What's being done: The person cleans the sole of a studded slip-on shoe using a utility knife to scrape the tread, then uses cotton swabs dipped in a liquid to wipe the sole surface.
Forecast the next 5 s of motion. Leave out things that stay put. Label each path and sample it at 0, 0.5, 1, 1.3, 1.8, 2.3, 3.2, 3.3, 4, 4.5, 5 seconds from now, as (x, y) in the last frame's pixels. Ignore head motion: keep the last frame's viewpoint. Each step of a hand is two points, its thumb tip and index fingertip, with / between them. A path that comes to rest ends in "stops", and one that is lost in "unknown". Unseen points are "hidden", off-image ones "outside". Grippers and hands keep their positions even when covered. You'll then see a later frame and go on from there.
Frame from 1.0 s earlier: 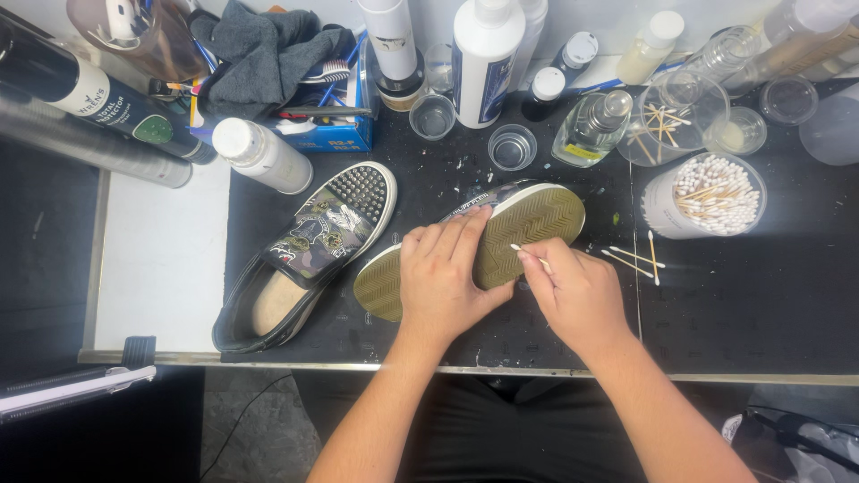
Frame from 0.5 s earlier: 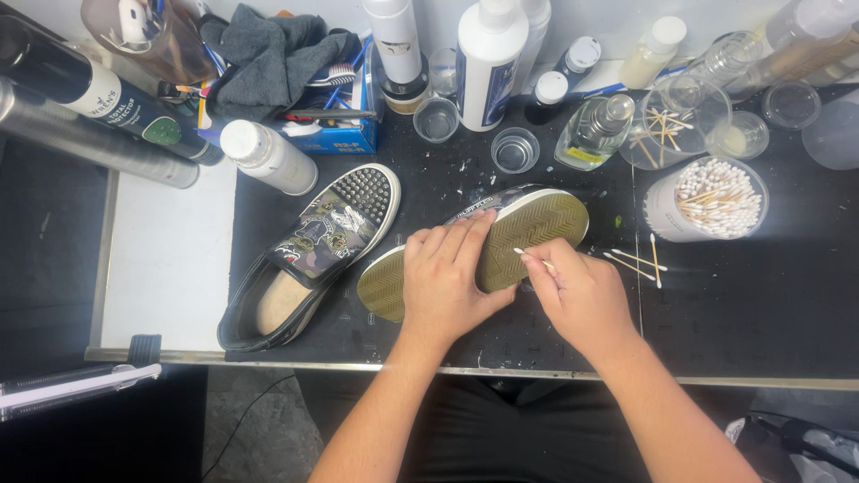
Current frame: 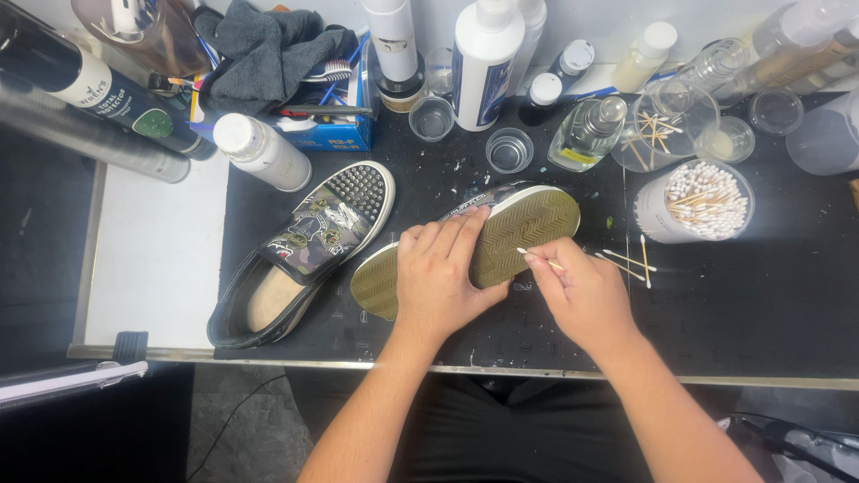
wooden cotton swab: (621, 267) (621, 267) (621, 267) (621, 267) (621, 267) (621, 267) (621, 267) (621, 267) (635, 200) (661, 109) (606, 194)
right hand: (529, 261)/(536, 253) (531, 267)/(542, 262) (531, 267)/(538, 267) (528, 262)/(534, 263) (525, 258)/(532, 262) (528, 260)/(535, 263) (652, 210)/(660, 188) (627, 242)/(633, 228) (637, 217)/(645, 209) (644, 112)/(650, 101) (611, 207)/(601, 186)

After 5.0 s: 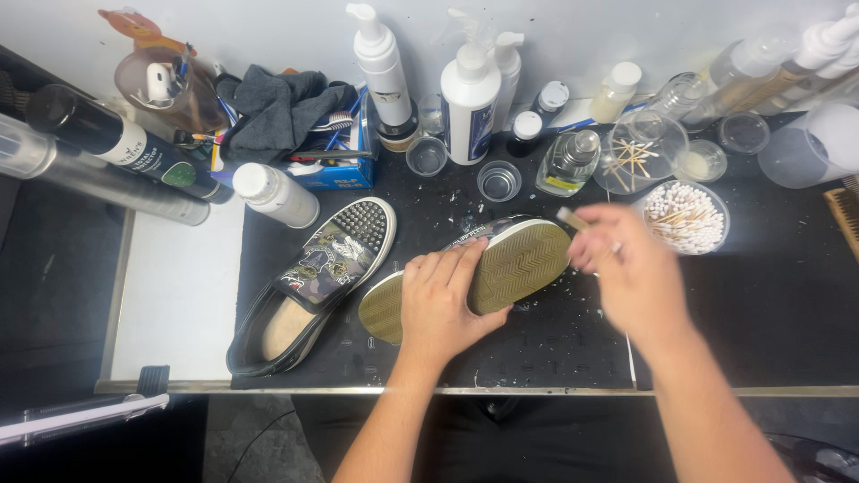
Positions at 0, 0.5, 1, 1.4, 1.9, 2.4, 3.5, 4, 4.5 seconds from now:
wooden cotton swab: (581, 224) (542, 286) (528, 284) (527, 282) (535, 288) (530, 285) (531, 281) (542, 284) (532, 282)
right hand: (589, 235)/(580, 217) (534, 292)/(537, 283) (525, 289)/(530, 282) (523, 289)/(530, 283) (526, 289)/(532, 283) (527, 287)/(532, 281) (528, 288)/(534, 279) (533, 289)/(539, 280) (526, 287)/(531, 281)

